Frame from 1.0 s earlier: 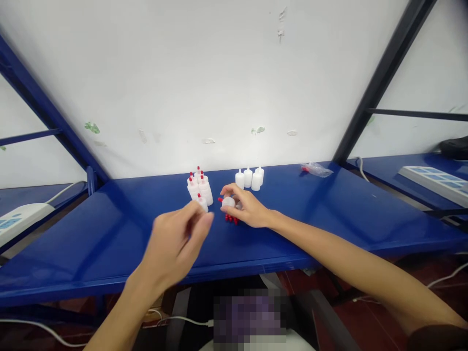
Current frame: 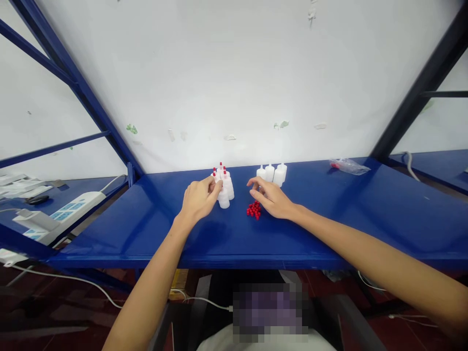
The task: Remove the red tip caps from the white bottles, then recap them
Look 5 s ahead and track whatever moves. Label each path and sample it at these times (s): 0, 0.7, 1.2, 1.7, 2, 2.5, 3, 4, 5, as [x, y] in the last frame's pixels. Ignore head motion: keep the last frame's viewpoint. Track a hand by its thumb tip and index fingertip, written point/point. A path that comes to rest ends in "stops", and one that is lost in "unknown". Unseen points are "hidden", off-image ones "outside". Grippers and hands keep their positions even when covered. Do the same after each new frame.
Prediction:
left hand: [221, 182]/[213, 195] [251, 310]/[244, 301] [251, 313]/[240, 304] [239, 279]/[240, 283] [264, 320]/[264, 330] [236, 285]/[214, 297] [230, 220]/[207, 236] [254, 200]/[254, 205] [252, 208]/[258, 205]
right hand: [251, 192]/[247, 189] [261, 188]/[254, 191] [271, 178]/[272, 166] [278, 172]/[282, 166] [279, 169]/[281, 168] [286, 159]/[284, 152] [278, 164]/[277, 160] [278, 165]/[278, 164] [269, 175]/[269, 173]

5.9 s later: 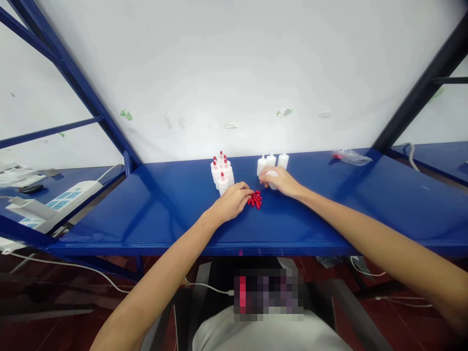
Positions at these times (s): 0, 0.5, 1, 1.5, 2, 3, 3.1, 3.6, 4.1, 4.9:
small white plastic bottle: [271, 176] [269, 177] [270, 176] [270, 176] [267, 177] [218, 172] [218, 172] hidden hidden hidden
red tip cap: hidden hidden hidden [265, 170] [261, 175] [215, 162] [215, 163] hidden hidden hidden
left hand: [250, 195]/[257, 195] [250, 195]/[257, 196] [251, 181]/[267, 173] [267, 171]/[270, 168] [265, 177]/[267, 176] [226, 158]/[221, 164] [225, 163]/[220, 168] [247, 191]/[238, 194] [252, 210]/[247, 205] [252, 200]/[247, 200]
right hand: [259, 178]/[261, 184] [257, 179]/[261, 183] [255, 178]/[262, 181] [268, 166]/[267, 180] [262, 172]/[268, 186] [260, 171]/[262, 183] [260, 171]/[260, 183] [258, 171]/[260, 184] [257, 173]/[259, 186] [256, 175]/[256, 184]

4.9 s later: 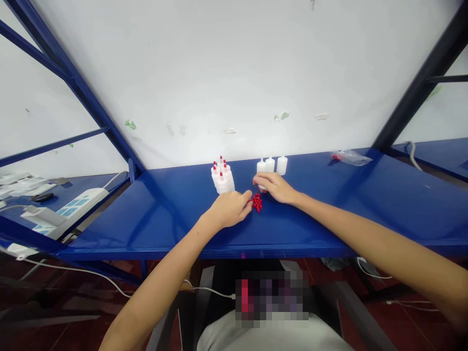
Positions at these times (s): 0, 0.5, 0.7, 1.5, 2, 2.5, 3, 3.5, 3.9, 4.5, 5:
small white plastic bottle: [262, 186] [266, 186] [265, 186] [234, 181] [215, 177] [218, 179] hidden hidden hidden hidden hidden
red tip cap: hidden [259, 179] [258, 181] [232, 171] [216, 164] hidden hidden hidden hidden hidden hidden
left hand: [252, 202]/[247, 203] [259, 184]/[261, 181] [259, 189]/[260, 186] [261, 194]/[266, 184] [220, 164]/[216, 169] [221, 171]/[216, 177] [258, 201]/[255, 206] [222, 173]/[219, 171] [214, 168]/[216, 167] [221, 170]/[220, 169] [244, 194]/[246, 186]
right hand: [255, 178]/[255, 187] [261, 173]/[260, 192] [258, 180]/[257, 194] [258, 187]/[261, 198] [256, 179]/[259, 188] [254, 180]/[258, 189] [256, 177]/[262, 189] [255, 179]/[261, 191] stops

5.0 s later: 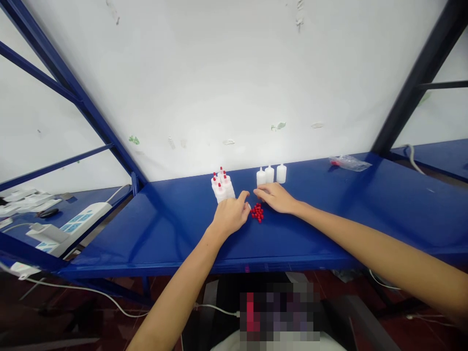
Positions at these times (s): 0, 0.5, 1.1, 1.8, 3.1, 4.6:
left hand: [245, 204]/[247, 196] [251, 208]/[255, 205] [253, 213]/[258, 211] [253, 210]/[256, 210] [256, 205]/[264, 200] [231, 200]/[233, 196]
right hand: [254, 191]/[261, 201] [255, 189]/[261, 201] [254, 191]/[260, 202] [254, 190]/[260, 201] [255, 203]/[264, 208] [255, 188]/[259, 193]

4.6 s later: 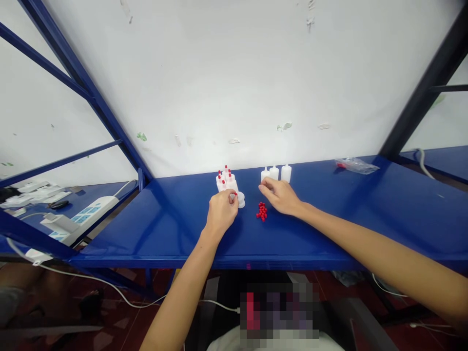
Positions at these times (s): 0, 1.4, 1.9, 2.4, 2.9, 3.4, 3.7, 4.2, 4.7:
left hand: [235, 198]/[237, 194] [264, 200]/[269, 196] [263, 204]/[270, 197] [235, 188]/[237, 186] [238, 193]/[244, 186] [252, 209]/[264, 203] [258, 207]/[268, 204] [257, 207]/[261, 207] [257, 198]/[260, 196]
right hand: [259, 187]/[263, 192] [261, 200]/[256, 196] [264, 202]/[257, 197] [264, 192]/[259, 194] [264, 196]/[258, 191] [262, 196]/[257, 191] [264, 197]/[258, 187] stops

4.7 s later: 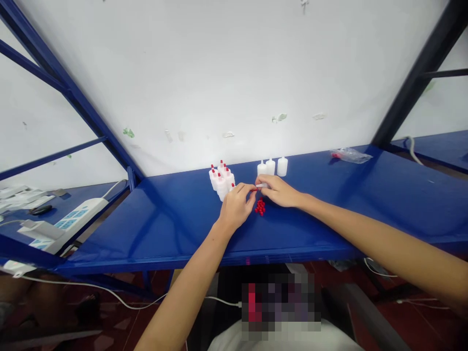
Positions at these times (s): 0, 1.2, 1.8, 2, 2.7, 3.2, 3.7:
small white plastic bottle: [263, 186] hidden [249, 184] [252, 184] [230, 181] [225, 181] [227, 178]
red tip cap: [254, 187] hidden [241, 182] [245, 180] [227, 172] hidden hidden
left hand: [253, 193]/[256, 191] [255, 196]/[259, 192] [236, 182]/[240, 181] [242, 189]/[247, 182] [227, 175]/[230, 176] [234, 180]/[238, 173] [259, 190]/[265, 184]
right hand: [262, 191]/[259, 192] [253, 192]/[259, 200] [251, 189]/[245, 184] [250, 185]/[247, 185] [258, 186]/[252, 177] [259, 184]/[262, 182] [261, 188]/[262, 180]

